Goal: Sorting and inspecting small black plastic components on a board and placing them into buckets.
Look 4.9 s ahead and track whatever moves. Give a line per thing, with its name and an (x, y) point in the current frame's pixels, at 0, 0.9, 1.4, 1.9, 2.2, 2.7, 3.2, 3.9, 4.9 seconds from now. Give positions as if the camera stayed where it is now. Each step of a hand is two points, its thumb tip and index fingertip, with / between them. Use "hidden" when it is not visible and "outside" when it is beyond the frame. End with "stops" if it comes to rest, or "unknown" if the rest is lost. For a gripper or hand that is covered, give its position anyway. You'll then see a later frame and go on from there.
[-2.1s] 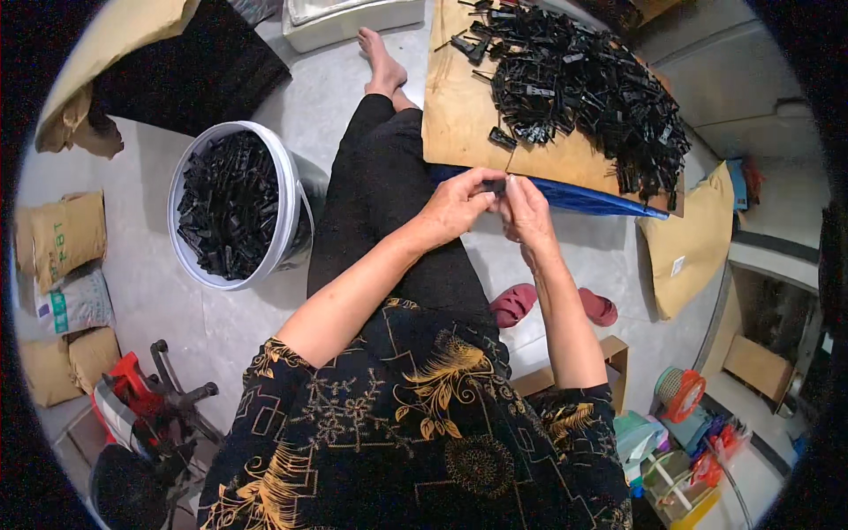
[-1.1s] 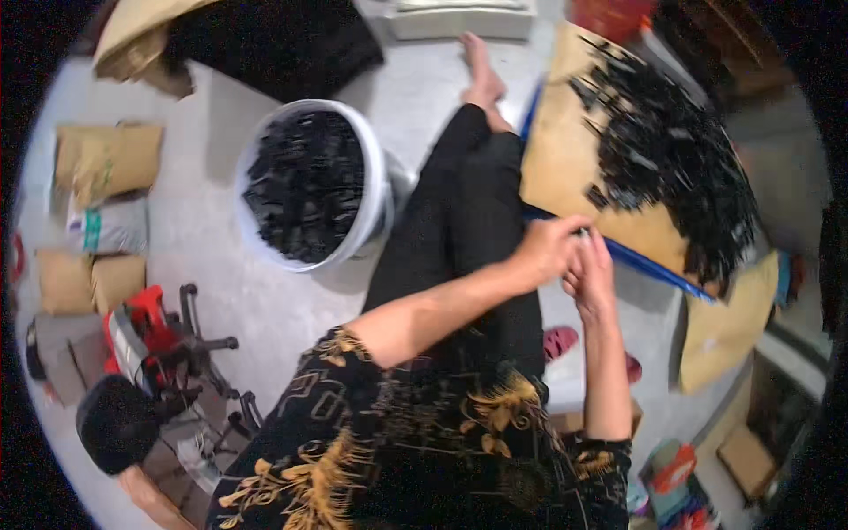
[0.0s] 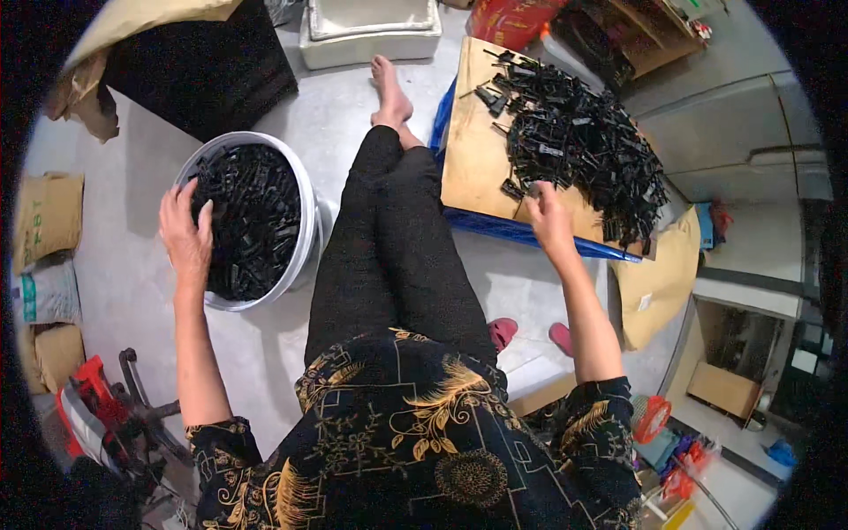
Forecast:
small black plastic component: (511, 189) (500, 226) (491, 226) (489, 234) (488, 232) (479, 212) (494, 241) (491, 224) (491, 221)
small metal trimming blade: (534, 189) (516, 224) hidden hidden hidden hidden hidden hidden hidden
left hand: (201, 202)/(195, 180) (506, 249)/(502, 211) (500, 240)/(496, 218) (496, 247)/(495, 228) (491, 240)/(491, 221) (489, 220)/(489, 204) (501, 237)/(510, 225) (496, 234)/(499, 217) (493, 228)/(498, 211)
right hand: (528, 198)/(535, 190) (508, 228)/(502, 229) (513, 229)/(500, 229) (503, 237)/(499, 245) (498, 236)/(496, 242) (501, 230)/(494, 231) (509, 235)/(498, 229) (505, 231)/(489, 226) (499, 225)/(490, 227)

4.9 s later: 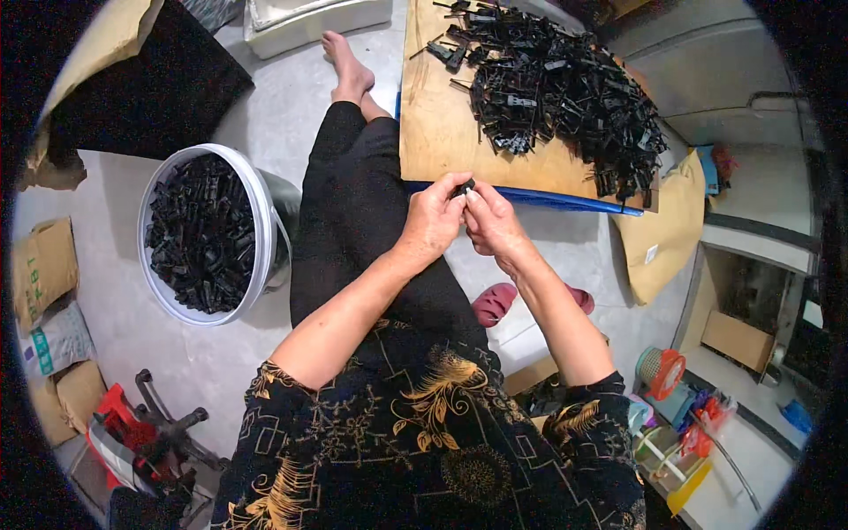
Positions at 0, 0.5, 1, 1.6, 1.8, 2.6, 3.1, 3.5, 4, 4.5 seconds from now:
small black plastic component: (462, 188) (459, 176) (469, 181) (459, 179) (457, 184) (442, 215) (441, 245) hidden hidden hidden
small black plastic component: (447, 56) (447, 56) (447, 56) (447, 56) (442, 51) (468, 164) (479, 218) (475, 197) (473, 193) (467, 193)
small metal trimming blade: hidden hidden hidden (481, 106) (459, 55) hidden hidden hidden hidden hidden
left hand: (465, 196)/(469, 176) (460, 186)/(463, 164) (471, 191)/(474, 170) (464, 187)/(464, 167) (468, 179)/(471, 179) (448, 161)/(471, 170) (474, 203)/(486, 202) (475, 206)/(473, 185) (475, 205)/(477, 185) (468, 203)/(470, 177)
right hand: (470, 192)/(462, 195) (469, 181)/(456, 189) (474, 185)/(466, 195) (482, 118)/(488, 111) (463, 68)/(471, 57) (496, 170)/(486, 153) (494, 216)/(491, 195) (487, 203)/(475, 198) (481, 200)/(471, 195) (475, 196)/(468, 195)

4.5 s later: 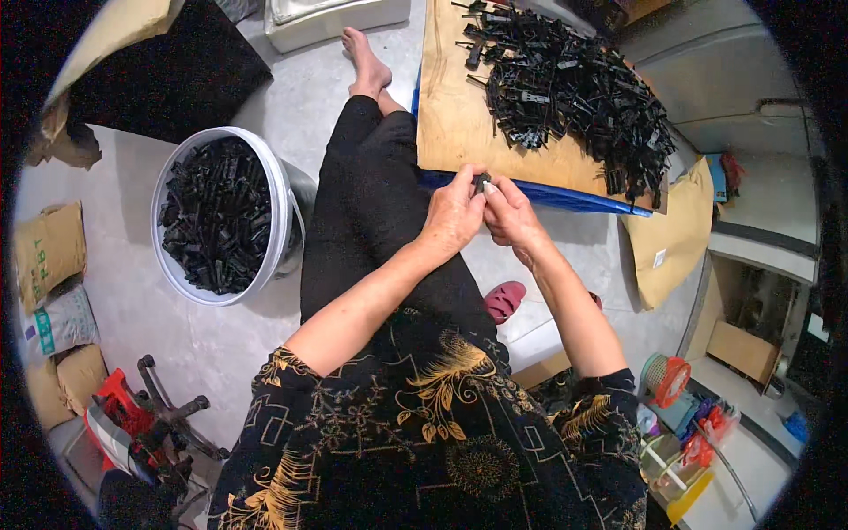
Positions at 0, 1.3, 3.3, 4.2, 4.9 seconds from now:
small black plastic component: (474, 57) (474, 57) (486, 66) (508, 210) (486, 196)
left hand: (480, 194)/(482, 169) (493, 209)/(494, 188) (213, 213)/(201, 192) (511, 232)/(517, 179) (494, 211)/(495, 189)
right hand: (487, 187)/(480, 187) (497, 196)/(494, 211) (497, 62)/(487, 56) (530, 193)/(523, 195) (510, 206)/(497, 207)

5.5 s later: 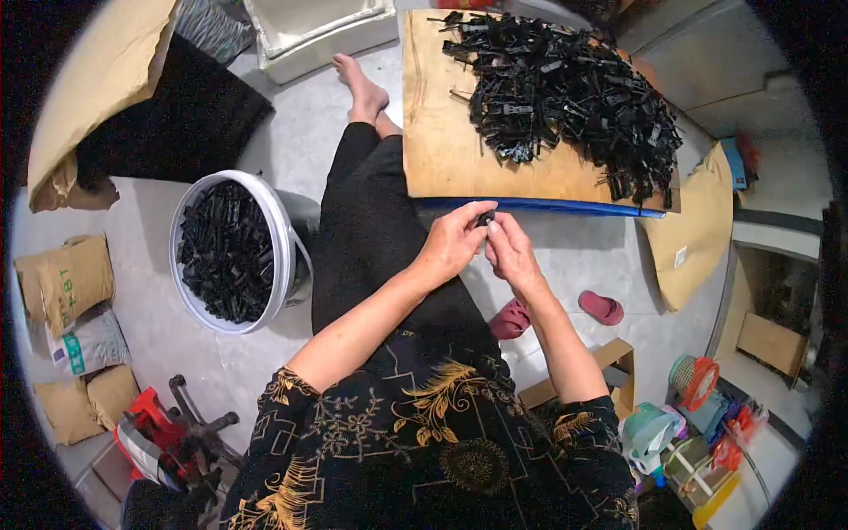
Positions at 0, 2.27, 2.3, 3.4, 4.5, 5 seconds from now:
left hand: (485, 231)/(490, 207) (480, 234)/(478, 217) (479, 233)/(477, 215) (467, 213)/(470, 198) (483, 213)/(484, 185) (483, 207)/(482, 182)
right hand: (491, 225)/(484, 224) (484, 227)/(482, 241) (482, 225)/(480, 239) (538, 89)/(547, 99) (487, 202)/(481, 208) (485, 197)/(477, 197)

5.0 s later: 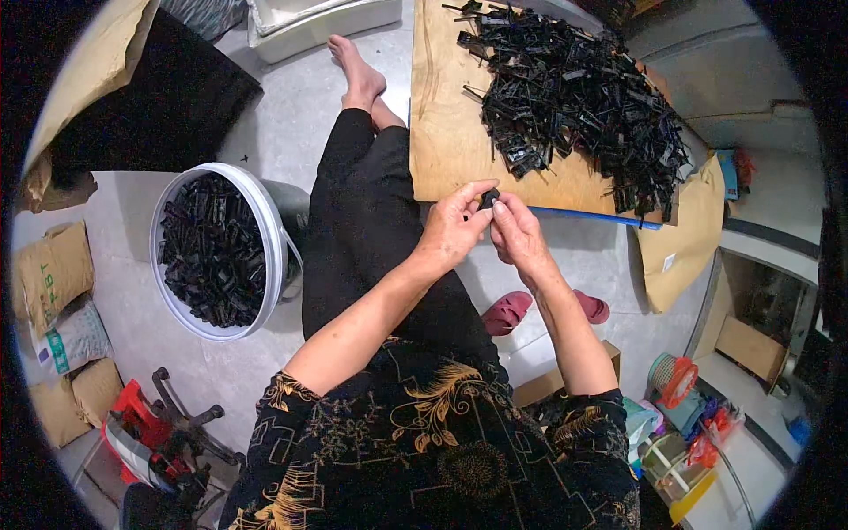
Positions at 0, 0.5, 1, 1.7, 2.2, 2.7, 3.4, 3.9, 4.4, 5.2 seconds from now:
small black plastic component: (489, 199) (475, 200) (474, 199) (471, 206) (481, 217) (477, 209) (448, 206) hidden hidden hidden
small metal trimming blade: hidden hidden hidden (496, 203) (505, 203) hidden hidden (553, 163) (559, 162) (514, 215)
left hand: (493, 213)/(493, 185) (480, 207)/(483, 182) (475, 215)/(473, 181) (465, 208)/(469, 183) (488, 235)/(493, 205) (484, 225)/(482, 199) (451, 222)/(447, 193) (183, 241)/(167, 218) (463, 207)/(474, 173) (480, 226)/(481, 175)
right hand: (497, 203)/(486, 201) (486, 201)/(477, 198) (488, 217)/(481, 209) (496, 205)/(495, 207) (489, 210)/(492, 216) (489, 214)/(485, 226) (460, 211)/(456, 207) (539, 167)/(549, 159) (559, 163)/(556, 170) (501, 218)/(497, 214)

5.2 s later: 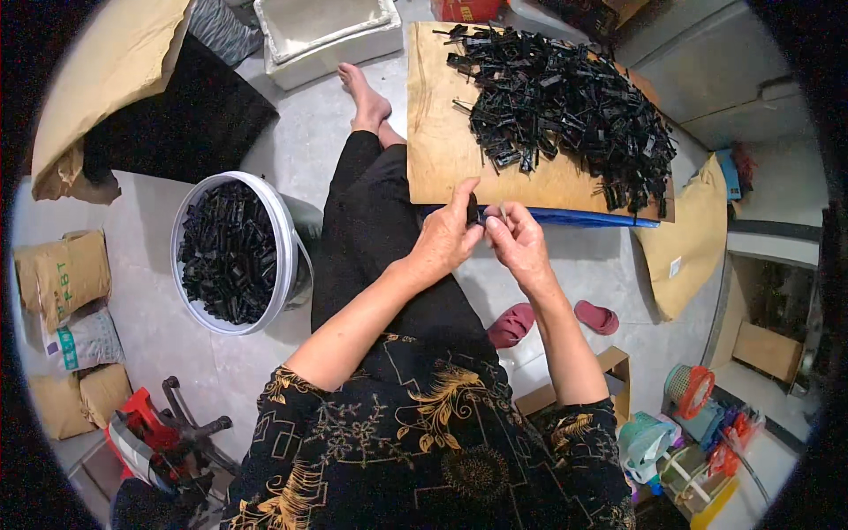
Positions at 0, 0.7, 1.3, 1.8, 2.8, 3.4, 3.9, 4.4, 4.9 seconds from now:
small black plastic component: (473, 211) (464, 212) (463, 217) (447, 200) (465, 220) (468, 207) (469, 208) (463, 201) hidden
small metal trimming blade: (504, 213) hidden hidden (482, 210) (490, 202) hidden hidden hidden (553, 160)
left hand: (475, 228)/(472, 181) (477, 223)/(477, 207) (464, 229)/(462, 211) (454, 204)/(454, 182) (471, 221)/(483, 203) (470, 220)/(474, 199) (467, 220)/(471, 198) (466, 214)/(470, 190) (469, 203)/(470, 206)
right hand: (491, 217)/(488, 214) (480, 215)/(476, 225) (469, 220)/(471, 230) (474, 212)/(469, 214) (478, 212)/(468, 209) (479, 211)/(469, 218) (474, 213)/(464, 208) (499, 191)/(505, 180) (539, 160)/(543, 160)

